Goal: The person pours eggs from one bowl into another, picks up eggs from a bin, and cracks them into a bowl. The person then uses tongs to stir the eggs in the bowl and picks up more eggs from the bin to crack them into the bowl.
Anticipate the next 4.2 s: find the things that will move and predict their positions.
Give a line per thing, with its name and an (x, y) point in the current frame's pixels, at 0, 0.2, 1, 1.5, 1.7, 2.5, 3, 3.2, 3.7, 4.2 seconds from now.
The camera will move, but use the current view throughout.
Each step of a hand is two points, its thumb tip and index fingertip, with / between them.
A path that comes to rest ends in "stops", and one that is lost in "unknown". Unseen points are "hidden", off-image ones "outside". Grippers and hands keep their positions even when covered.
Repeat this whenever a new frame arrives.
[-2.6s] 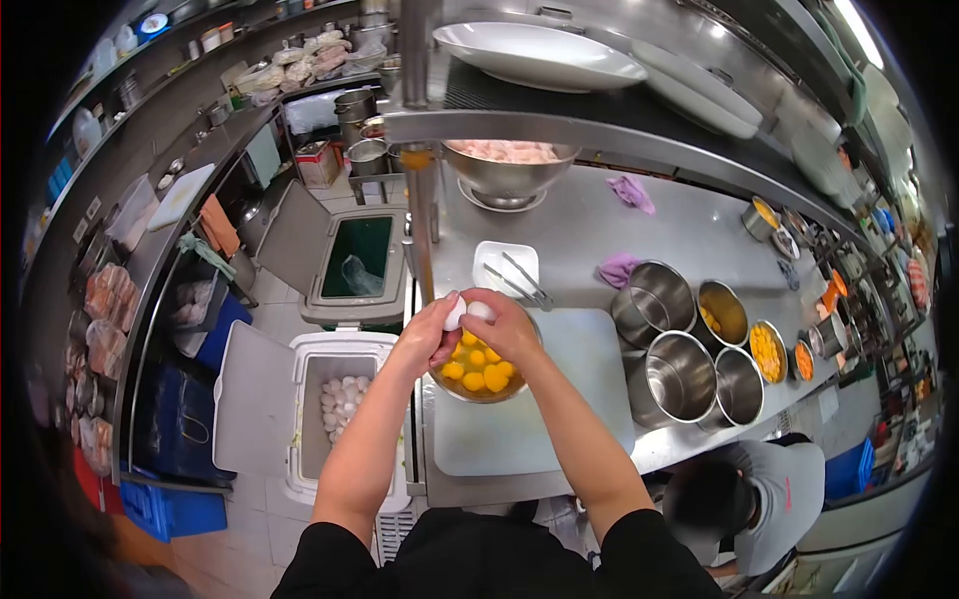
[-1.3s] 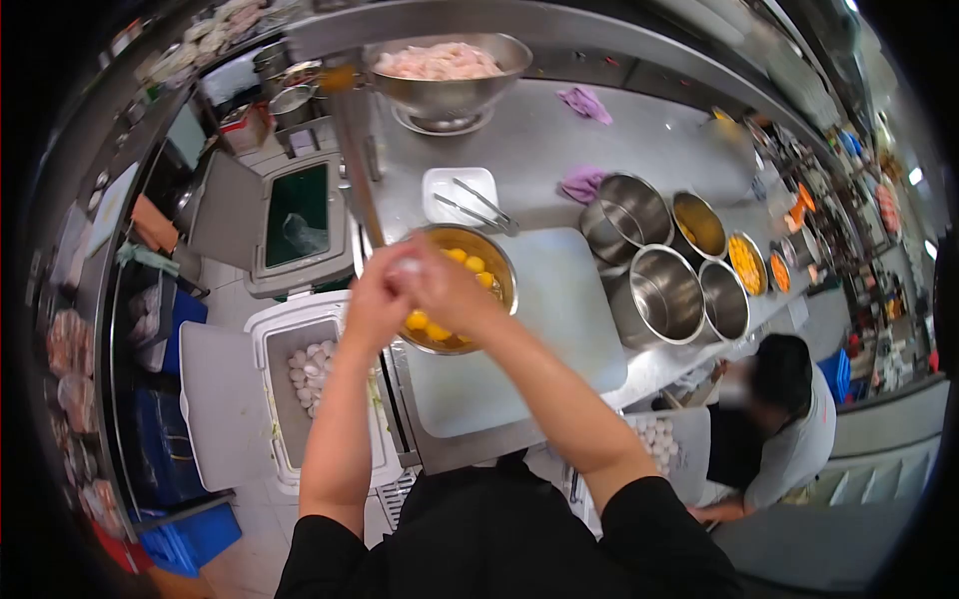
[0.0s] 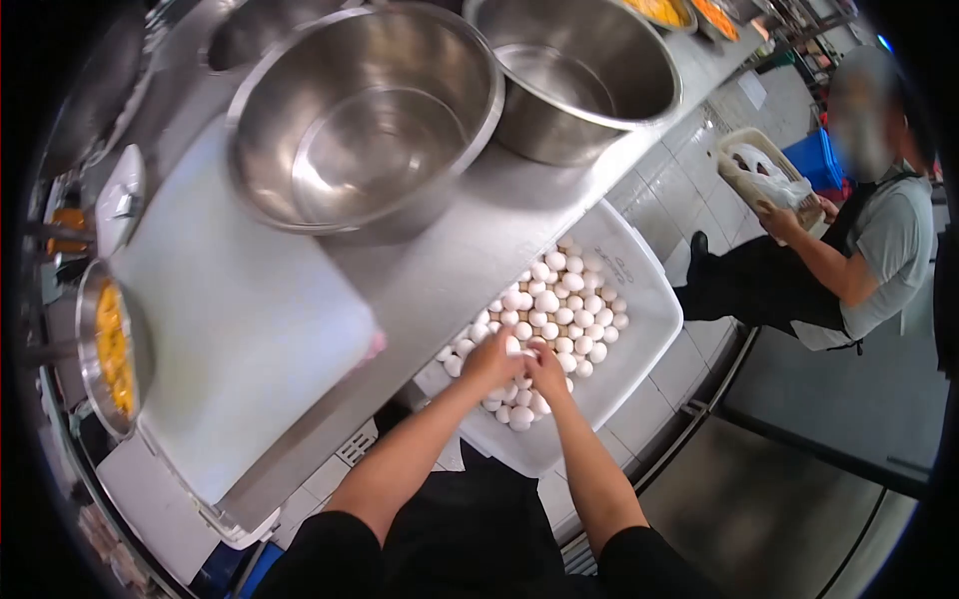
white egg: (511, 346) (427, 486) hidden hidden hidden hidden hidden hidden hidden hidden
white egg: (530, 355) (508, 431) hidden hidden hidden (53, 396) hidden hidden hidden hidden
white egg: hidden hidden hidden hidden hidden hidden hidden hidden (543, 295) (345, 507)
left hand: (518, 354)/(510, 328) (434, 503)/(432, 454) unknown
right hand: (523, 356)/(527, 344) (518, 430)/(499, 394) unknown

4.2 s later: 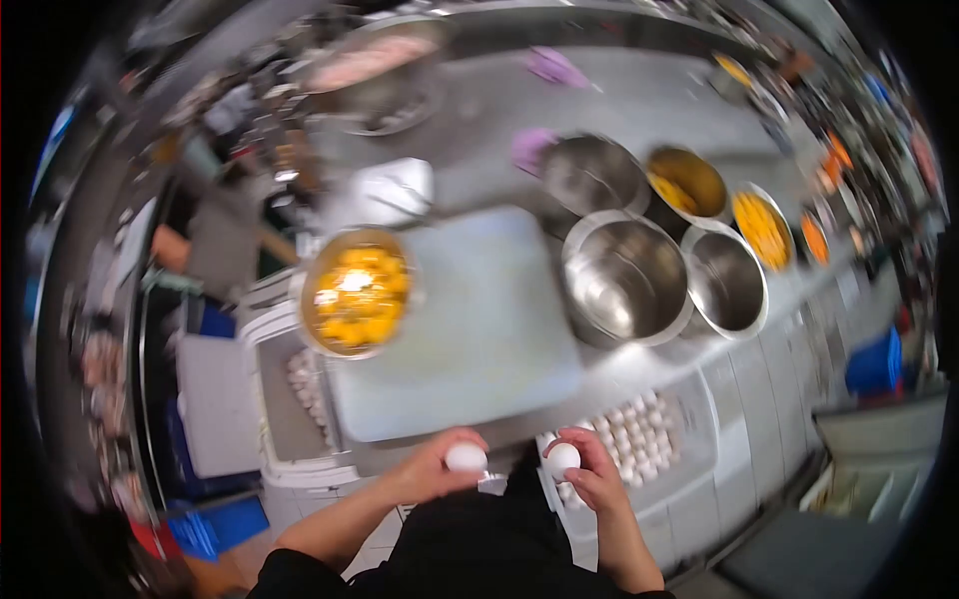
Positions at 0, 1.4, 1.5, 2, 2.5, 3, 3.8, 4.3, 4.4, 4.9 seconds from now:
white egg: (563, 460) (331, 280) (330, 289) (315, 285) hidden hidden hidden hidden hidden hidden
white egg: hidden hidden hidden hidden hidden hidden (446, 474) (225, 258) (248, 247) (280, 273)
white egg: hidden hidden hidden hidden hidden (596, 447) (542, 474) (306, 207) (279, 225) (303, 256)
left hand: (481, 475)/(482, 444) (262, 319)/(243, 301) (266, 310)/(247, 293) (310, 304)/(312, 266) (285, 385)/(269, 340) (588, 439)/(594, 434) (456, 486)/(470, 461) (208, 245)/(230, 254) (239, 227)/(256, 242) (279, 248)/(294, 263)
right hand: (563, 470)/(562, 428) (321, 249)/(322, 267) (323, 254)/(322, 279) (307, 277)/(329, 264) (446, 401)/(435, 356) (594, 453)/(605, 437) (542, 479)/(543, 449) (307, 190)/(309, 193) (270, 212)/(281, 205) (295, 264)/(287, 243)

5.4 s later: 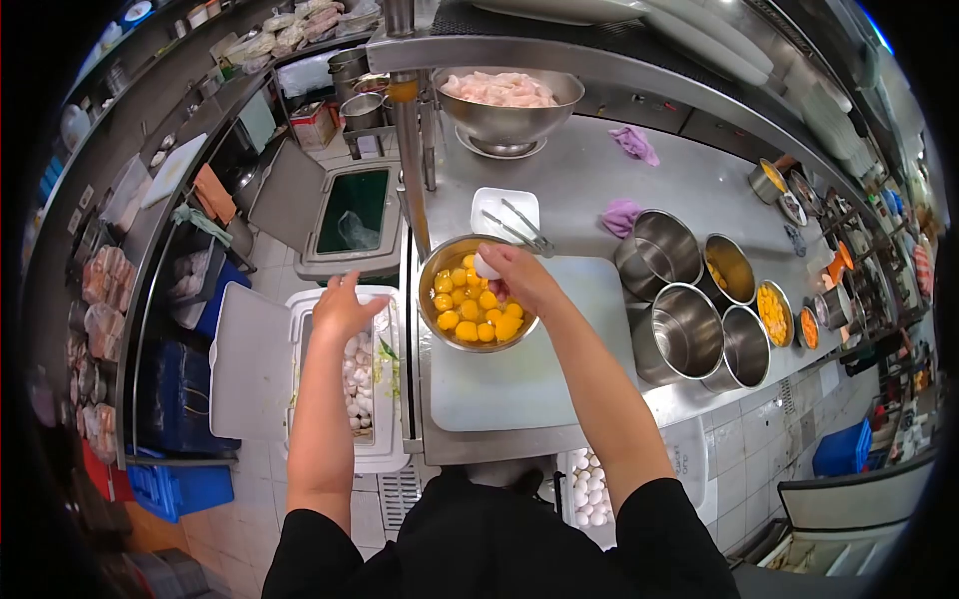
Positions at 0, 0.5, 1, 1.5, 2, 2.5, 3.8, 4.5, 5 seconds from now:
white egg: (487, 264) (465, 266) (374, 282) hidden hidden hidden hidden hidden hidden
white eggshell half: hidden hidden (443, 290) (446, 285) (479, 304) (475, 314) hidden hidden hidden
white egg: hidden hidden hidden hidden hidden hidden hidden (606, 468) (376, 227)
white egg: hidden hidden hidden hidden hidden hidden (603, 481) (644, 475) (476, 205)
left hand: (380, 292)/(353, 270) (468, 278)/(476, 251) (380, 291)/(376, 266) (383, 356)/(363, 339) (379, 411)/(369, 400) (384, 414)/(375, 403) (590, 469)/(589, 465) (609, 481)/(618, 459) (359, 210)/(375, 221)
right hand: (481, 244)/(478, 257) (467, 252)/(470, 252) (483, 271)/(478, 268) (450, 274)/(452, 266) (487, 295)/(489, 284) (483, 302)/(490, 295) (602, 484)/(610, 477) (647, 475)/(644, 454) (477, 190)/(480, 188)

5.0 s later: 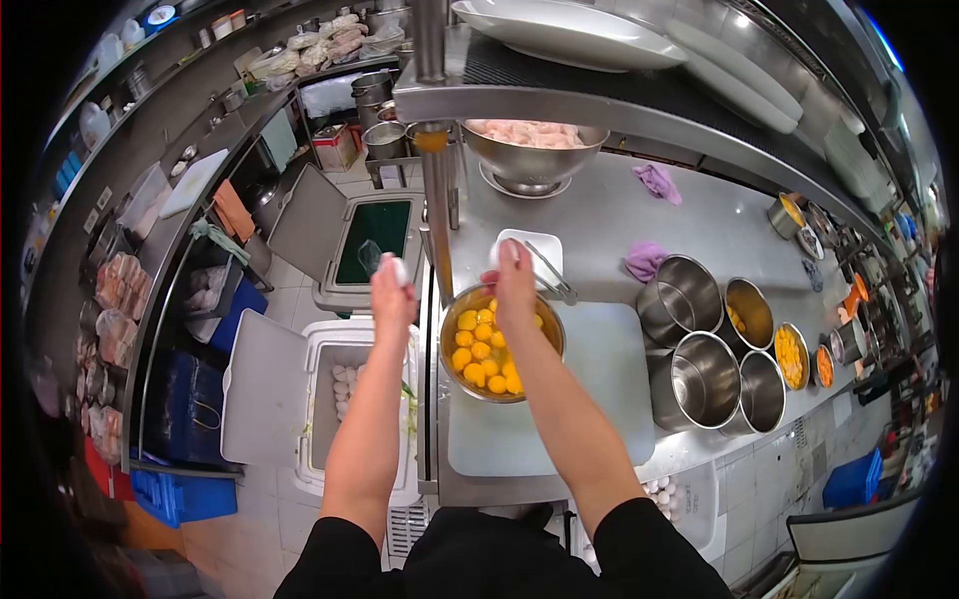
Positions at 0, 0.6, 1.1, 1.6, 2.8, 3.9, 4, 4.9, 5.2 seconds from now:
white egg: (399, 271) (478, 323) hidden hidden hidden hidden hidden hidden hidden
white egg: (502, 255) (510, 313) (518, 335) (503, 326) hidden hidden hidden hidden hidden
white egg: hidden hidden hidden hidden hidden (423, 272) (432, 288) (389, 378) hidden
white egg: hidden hidden hidden hidden hidden (471, 257) (477, 278) (530, 345) (513, 340)
left hand: (382, 253)/(398, 265) (486, 302)/(489, 319) (441, 332)/(420, 299) (501, 343)/(511, 312) (599, 531)/(593, 530) (416, 252)/(427, 271) (422, 266)/(434, 288) (367, 352)/(346, 331) (515, 350)/(513, 320)
right hand: (504, 240)/(506, 236) (504, 319)/(495, 292) (516, 313)/(508, 333) (496, 321)/(512, 307) (607, 532)/(615, 521) (472, 248)/(472, 235) (470, 270)/(470, 253) (537, 319)/(522, 336) (521, 313)/(508, 333)

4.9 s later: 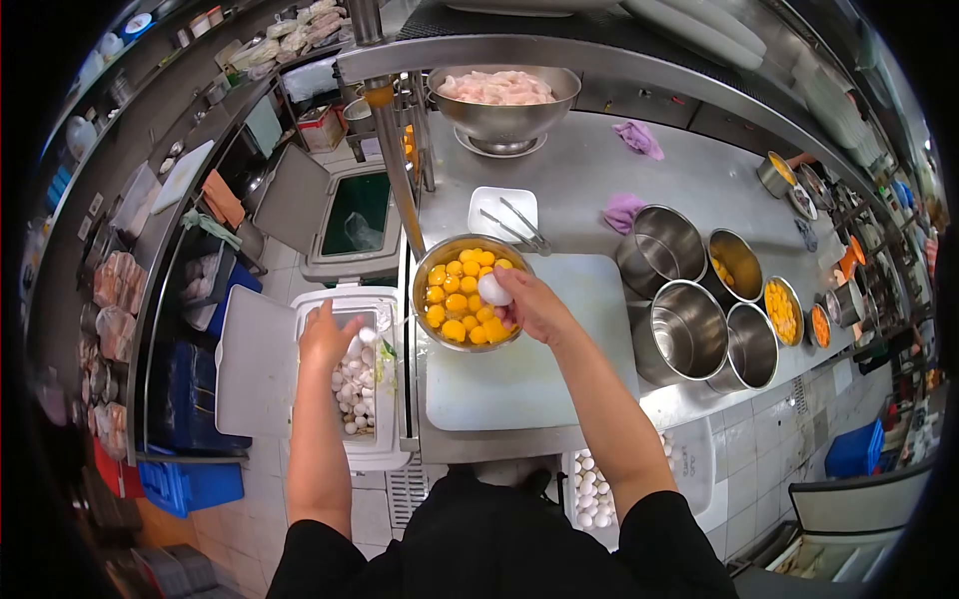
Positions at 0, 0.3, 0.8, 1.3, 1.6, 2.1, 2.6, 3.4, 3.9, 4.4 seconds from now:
white egg: (494, 289) (476, 285) (430, 264) hidden hidden hidden hidden hidden hidden hidden
white egg: hidden hidden hidden hidden hidden (625, 493) (426, 318) (444, 268) (364, 295) hidden
white egg: hidden hidden hidden hidden hidden (633, 497) (554, 344) (475, 259) (495, 276) (464, 270)
left hand: (344, 311)/(324, 292) (477, 293)/(476, 264) (438, 279)/(432, 245) (551, 486)/(564, 463) (623, 500)/(626, 492) (624, 496)/(634, 490) (431, 315)/(430, 308) (449, 249)/(455, 270) (377, 290)/(352, 261) (462, 284)/(472, 251)
right hand: (498, 261)/(486, 281) (483, 257)/(473, 279) (439, 270)/(445, 236) (677, 466)/(669, 467) (639, 507)/(644, 498) (635, 500)/(642, 490) (555, 352)/(551, 320) (466, 266)/(458, 239) (488, 262)/(487, 270) (459, 258)/(477, 252)

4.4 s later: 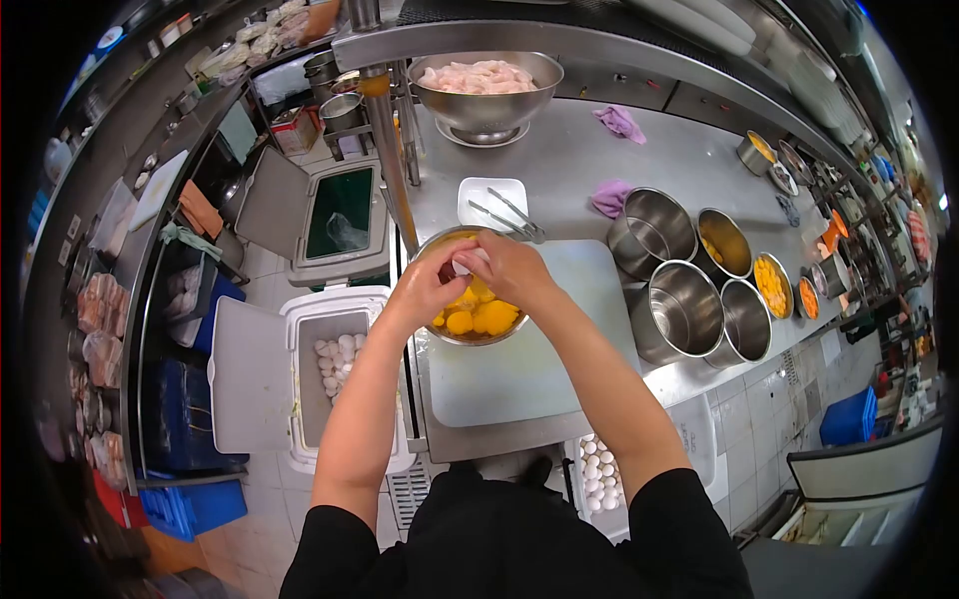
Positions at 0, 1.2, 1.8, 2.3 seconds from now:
white egg: hidden hidden (630, 464) (346, 240)
white egg: hidden (619, 488) (659, 474) (488, 205)
left hand: (465, 277)/(472, 243) (605, 476)/(602, 474) (631, 461)/(636, 457) (328, 224)/(351, 236)
right hand: (460, 250)/(477, 244) (616, 493)/(620, 489) (665, 472)/(655, 463) (492, 192)/(490, 186)

